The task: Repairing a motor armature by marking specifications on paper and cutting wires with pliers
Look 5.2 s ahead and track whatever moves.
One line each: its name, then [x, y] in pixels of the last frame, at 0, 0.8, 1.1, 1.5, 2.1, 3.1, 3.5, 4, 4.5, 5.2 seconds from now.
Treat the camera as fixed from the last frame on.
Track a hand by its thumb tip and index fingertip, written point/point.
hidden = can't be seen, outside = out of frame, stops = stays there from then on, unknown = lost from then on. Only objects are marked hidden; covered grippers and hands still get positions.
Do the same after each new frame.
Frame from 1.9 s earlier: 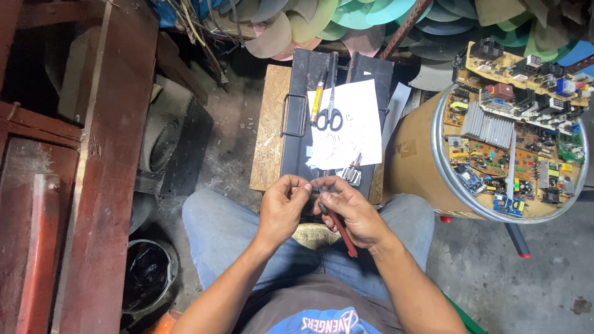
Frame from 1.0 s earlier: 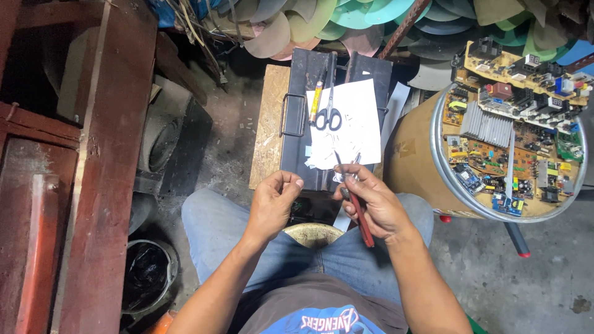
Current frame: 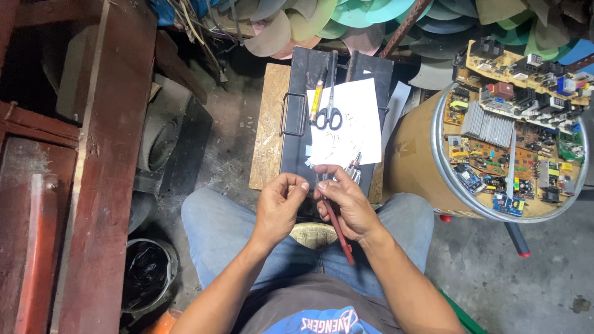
red utility knife: [334, 221] [338, 221] [347, 217] [369, 190] [338, 214] [332, 209] [332, 210] [336, 208] [370, 192] [333, 210]
short thin wire: [312, 186] [314, 189] [310, 186] [290, 169] [316, 170] [309, 171] [312, 172] [311, 171] [295, 170] [306, 174]
left hand: [308, 187]/[308, 188] [310, 190]/[312, 191] [304, 189]/[306, 190] [285, 172]/[287, 171] [310, 173]/[311, 168] [304, 173]/[307, 170] [306, 176]/[308, 173] [304, 176]/[307, 172] [286, 171]/[292, 170] [300, 179]/[303, 174]
right hand: [322, 184]/[319, 169] [324, 183]/[321, 171] [335, 177]/[331, 164] [374, 160]/[375, 145] [337, 181]/[326, 178] [327, 178]/[316, 166] [326, 179]/[317, 169] [329, 179]/[322, 170] [375, 158]/[366, 150] [326, 182]/[315, 173]

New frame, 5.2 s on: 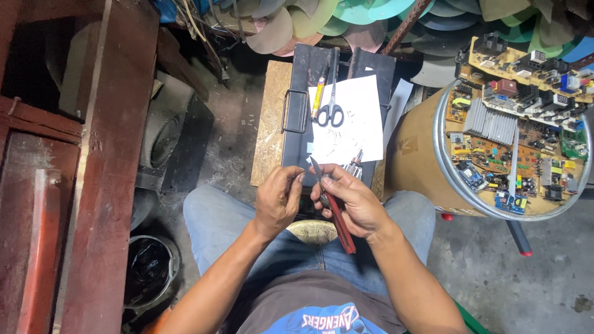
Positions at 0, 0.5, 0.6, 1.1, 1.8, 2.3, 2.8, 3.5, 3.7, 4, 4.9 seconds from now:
red utility knife: [334, 206] [363, 191] [372, 185] [336, 200] [349, 203] [354, 190] [336, 205] [359, 196] [376, 184] [349, 214] [343, 221]
short thin wire: [307, 170] [298, 168] [299, 165] [311, 172] [312, 173] [310, 175] [317, 180] [310, 177] [303, 169] [306, 173] [314, 180]
left hand: [302, 175]/[304, 170] [290, 171]/[296, 169] [289, 171]/[295, 170] [306, 173]/[308, 172] [306, 175]/[308, 176] [303, 174]/[305, 174] [313, 180]/[315, 179] [303, 180]/[305, 179] [294, 176]/[297, 175] [299, 176]/[303, 173] [307, 182]/[308, 180]
right hand: [327, 178]/[316, 169] [366, 159]/[356, 149] [377, 155]/[368, 144] [328, 182]/[320, 162] [341, 179]/[332, 164] [364, 161]/[354, 158] [323, 182]/[326, 160] [351, 169]/[353, 152] [381, 157]/[387, 140] [344, 188]/[349, 177] [331, 184]/[322, 179]

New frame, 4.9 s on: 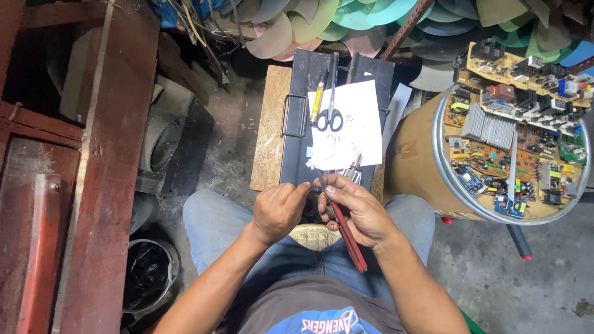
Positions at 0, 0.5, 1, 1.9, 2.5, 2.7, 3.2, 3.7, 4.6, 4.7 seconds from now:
red utility knife: [343, 225] [372, 201] [339, 226] [353, 218] [362, 222] [345, 223] [349, 220] [373, 201] [342, 214] [349, 212]
short thin wire: [313, 184] [306, 178] [312, 180] [308, 180] [302, 174] [309, 180] [310, 182] [297, 170] [308, 180] [305, 178]
left hand: [306, 186]/[307, 183] [296, 184]/[300, 179] [303, 184]/[305, 180] [297, 185]/[303, 180] [291, 180]/[297, 176] [299, 183]/[303, 179] [298, 186]/[304, 183] [287, 176]/[291, 172] [302, 181]/[304, 180] [299, 180]/[301, 180]
right hand: [330, 187]/[321, 182] [372, 168]/[361, 159] [327, 191]/[316, 179] [343, 183]/[332, 173] [349, 190]/[337, 178] [333, 189]/[316, 180] [338, 185]/[327, 177] [372, 168]/[360, 158] [333, 187]/[322, 170] [340, 183]/[330, 166]

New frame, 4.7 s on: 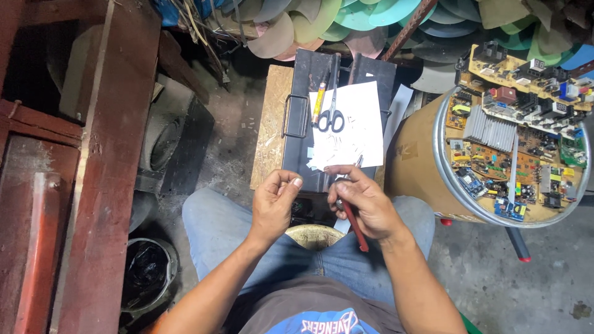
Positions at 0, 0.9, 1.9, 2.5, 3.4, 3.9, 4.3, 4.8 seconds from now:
red utility knife: [350, 213] [340, 221] [349, 220] [356, 210] [312, 249] [328, 210] [328, 210] [374, 187]
short thin wire: [306, 179] [316, 187] [319, 185] [300, 175] [298, 171] [307, 175] [309, 175] [299, 174]
left hand: [300, 182]/[302, 181] [312, 187]/[313, 187] [308, 190]/[310, 191] [295, 178]/[297, 178] [289, 177]/[290, 175] [302, 176]/[303, 175] [305, 178]/[307, 177] [292, 178]/[295, 179]
right hand: [341, 185]/[331, 168] [328, 185]/[328, 167] [336, 181]/[335, 168] [355, 185]/[360, 175] [305, 228]/[305, 218] [325, 184]/[319, 171] [325, 181]/[316, 171] [385, 158]/[377, 147]

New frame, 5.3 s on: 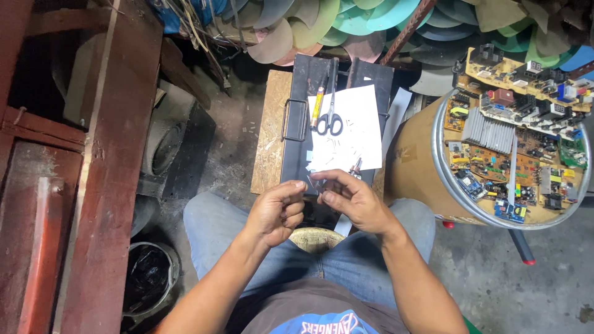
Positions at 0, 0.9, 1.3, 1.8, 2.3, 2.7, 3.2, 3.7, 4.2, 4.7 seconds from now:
red utility knife: [324, 193] [331, 193] [366, 195] [326, 199] [319, 189] [319, 189] [339, 202] [362, 198] [343, 218] [333, 213]
right hand: [324, 197]/[313, 177] [331, 186]/[323, 175] [362, 166]/[352, 157] [328, 203]/[314, 183] [321, 190]/[311, 176] [320, 188]/[311, 177] [333, 180]/[323, 172] [355, 168]/[345, 160] [331, 196]/[320, 179] [322, 189]/[314, 176]

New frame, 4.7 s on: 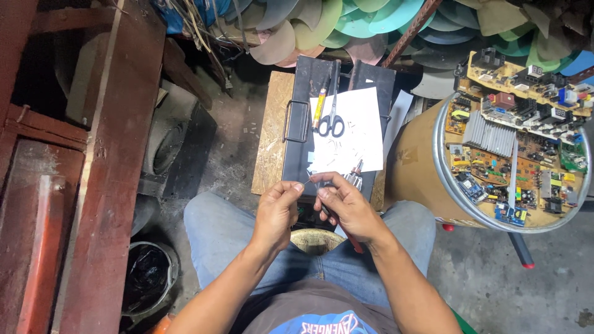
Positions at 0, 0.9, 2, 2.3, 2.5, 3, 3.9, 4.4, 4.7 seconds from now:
red utility knife: [334, 213] [358, 213] [348, 200] [331, 212] [330, 212] [335, 214] [340, 231] [325, 221] [329, 221]
short thin wire: [307, 183] [296, 181] [301, 185] [314, 187] [313, 189] [314, 189] [295, 177] [304, 181] [305, 183]
left hand: [300, 186]/[299, 188] [287, 182]/[287, 184] [293, 187]/[295, 188] [307, 192]/[309, 190] [307, 192]/[311, 191] [307, 193]/[310, 192] [288, 185]/[293, 183] [297, 190]/[298, 188] [296, 193]/[297, 189]
right hand: [324, 190]/[315, 177] [342, 192]/[330, 174] [360, 170]/[350, 165] [330, 186]/[330, 168] [322, 189]/[327, 168] [327, 186]/[330, 171] [332, 201]/[338, 194] [323, 185]/[313, 172] [327, 185]/[316, 173]

